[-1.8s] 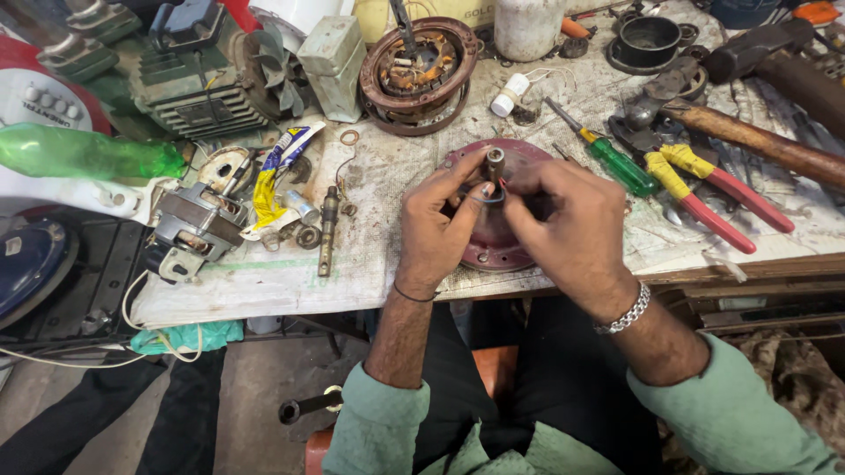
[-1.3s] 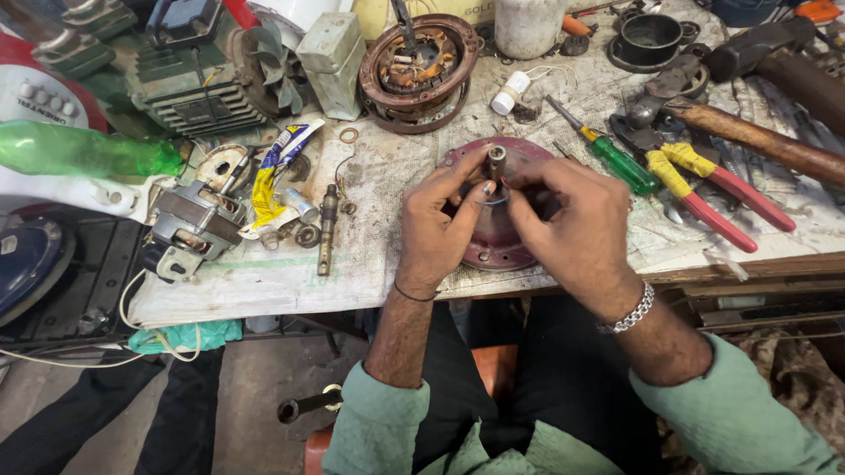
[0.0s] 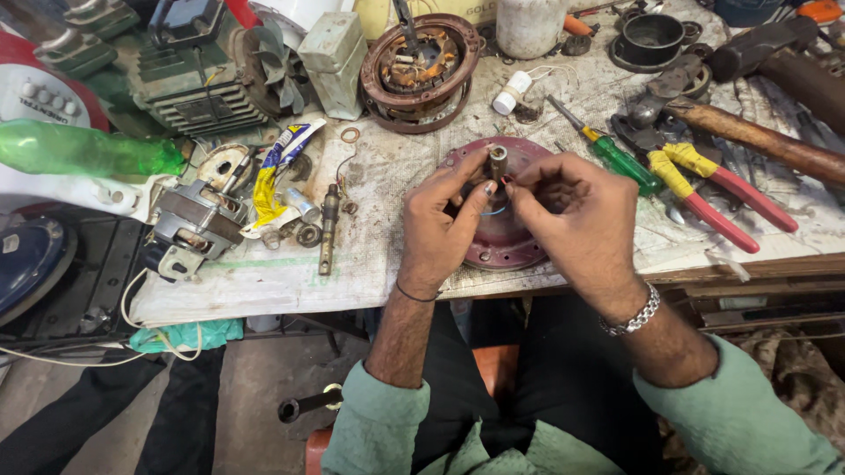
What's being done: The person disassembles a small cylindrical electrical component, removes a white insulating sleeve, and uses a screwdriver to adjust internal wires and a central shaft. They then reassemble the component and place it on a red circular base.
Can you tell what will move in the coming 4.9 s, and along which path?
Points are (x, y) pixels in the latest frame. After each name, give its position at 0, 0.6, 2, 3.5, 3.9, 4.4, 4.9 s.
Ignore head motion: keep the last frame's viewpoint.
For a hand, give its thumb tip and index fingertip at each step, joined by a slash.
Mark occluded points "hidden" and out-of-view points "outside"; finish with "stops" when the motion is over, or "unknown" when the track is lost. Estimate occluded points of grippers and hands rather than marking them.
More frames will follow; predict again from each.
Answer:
amber-handled tester screwdriver: hidden hidden hidden (579, 208) (562, 204) stops
left hand: (491, 191)/(483, 151) (493, 191)/(488, 149) (509, 187)/(500, 150) (518, 181)/(512, 164) (521, 175)/(507, 169) stops
right hand: (512, 187)/(522, 177) (517, 188)/(524, 171) (530, 179)/(531, 164) (578, 219)/(581, 189) (558, 220)/(562, 184) stops

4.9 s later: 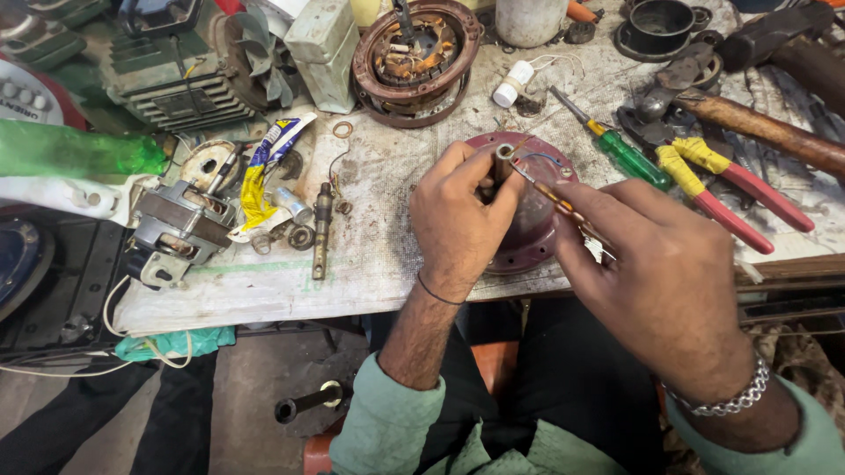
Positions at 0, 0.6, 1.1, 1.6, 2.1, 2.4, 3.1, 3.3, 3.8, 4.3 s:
amber-handled tester screwdriver: (562, 206) (544, 202) (595, 159) (629, 159) (559, 208) (551, 209) (639, 155) (643, 167) (655, 204) (655, 204)
left hand: (520, 174)/(504, 163) (519, 178)/(501, 168) (522, 178)/(508, 163) (516, 179)/(505, 166) (513, 181)/(506, 165) (513, 181)/(505, 165) (513, 180)/(504, 168) (509, 181)/(505, 165) (498, 183)/(499, 143) (497, 181)/(493, 142)
right hand: (560, 225)/(564, 185) (543, 220)/(547, 180) (617, 188)/(617, 155) (614, 172)/(614, 149) (544, 218)/(552, 185) (540, 220)/(552, 188) (620, 168)/(634, 153) (592, 168)/(610, 154) (525, 183)/(529, 165) (519, 186)/(522, 164)

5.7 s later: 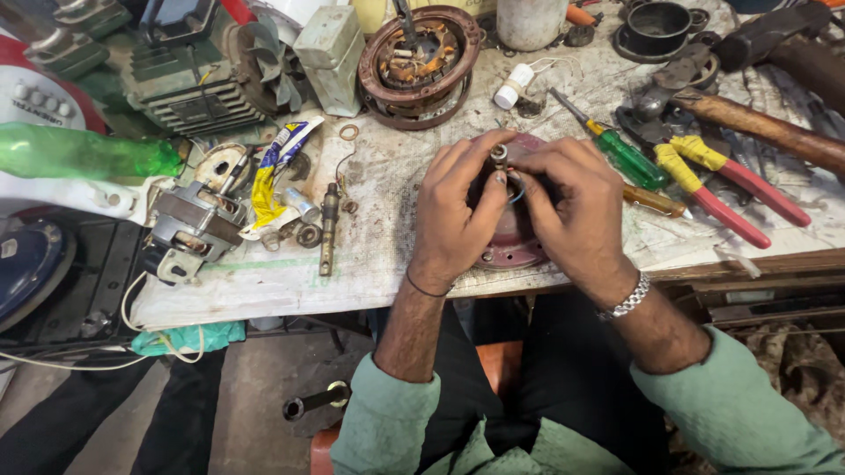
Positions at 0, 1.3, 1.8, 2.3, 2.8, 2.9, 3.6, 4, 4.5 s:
left hand: (498, 177)/(508, 131) (498, 178)/(510, 134) (500, 180)/(510, 137) (496, 172)/(506, 124) (503, 161)/(498, 138) (505, 158)/(499, 135) (506, 157)/(501, 121) (499, 152)/(493, 149) (495, 146)/(471, 137)
right hand: (521, 176)/(521, 163) (517, 180)/(514, 172) (518, 177)/(517, 172) (515, 176)/(513, 170) (514, 174)/(514, 170) (512, 175)/(513, 163) (514, 175)/(516, 164) (512, 174)/(515, 166) (504, 179)/(513, 167)

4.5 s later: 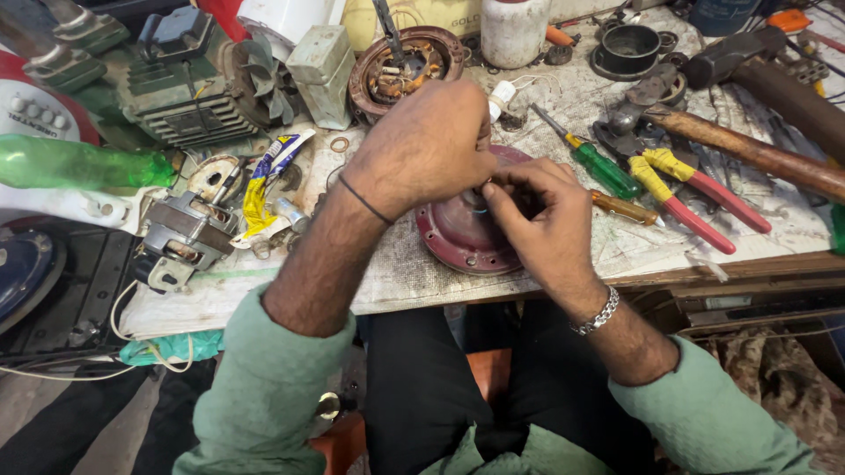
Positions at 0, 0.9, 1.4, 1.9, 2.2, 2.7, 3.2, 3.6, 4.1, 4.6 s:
round maroon motor housing with shaft and wires: (482, 212) (484, 217) (486, 222) (494, 224) (499, 221) (485, 208) stops
left hand: (481, 159)/(458, 150) (493, 153)/(485, 113) (494, 150)/(490, 137) (486, 170)/(495, 129) (492, 146)/(494, 109) (473, 210)/(470, 193) (494, 211)/(491, 191) (486, 216)/(497, 191) (488, 202)/(488, 186) (502, 195)/(489, 163)
right hand: (490, 190)/(498, 179) (495, 194)/(503, 175) (495, 193)/(503, 171) (494, 197)/(503, 179) (503, 200)/(506, 181) (504, 217)/(502, 197) (509, 220)/(507, 202) (516, 222)/(505, 208) (506, 210)/(512, 192) (516, 194)/(520, 178)

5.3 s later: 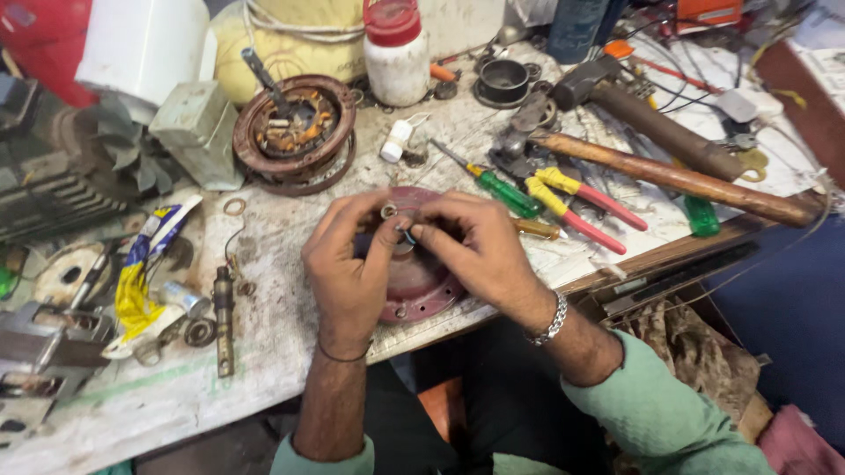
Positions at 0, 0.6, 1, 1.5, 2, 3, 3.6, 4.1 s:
right hand: (419, 230)/(420, 220) (429, 233)/(426, 220) (429, 238)/(431, 237) (426, 235)/(430, 220) (423, 252)/(417, 216) (423, 238)/(434, 231) (424, 240)/(434, 233) (419, 229)/(439, 221)

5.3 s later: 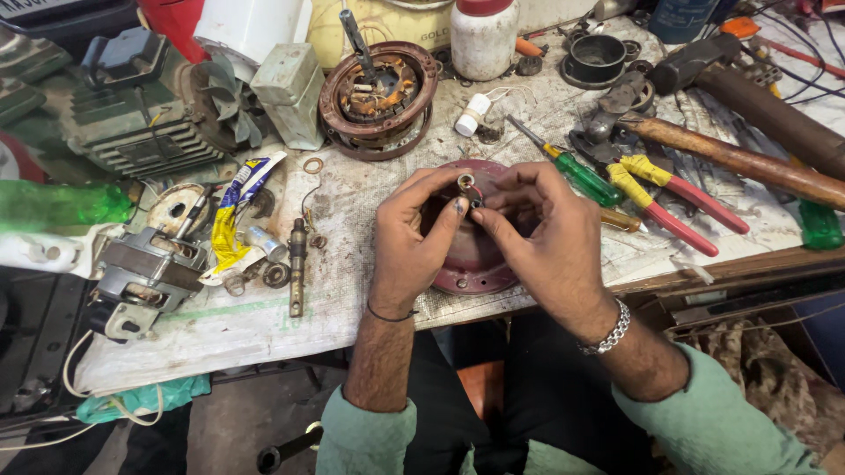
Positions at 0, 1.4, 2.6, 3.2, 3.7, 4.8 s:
right hand: (479, 214)/(504, 184) (479, 209)/(517, 158) (484, 217)/(487, 192) (479, 217)/(482, 196) (481, 217)/(483, 202) (479, 213)/(489, 204)

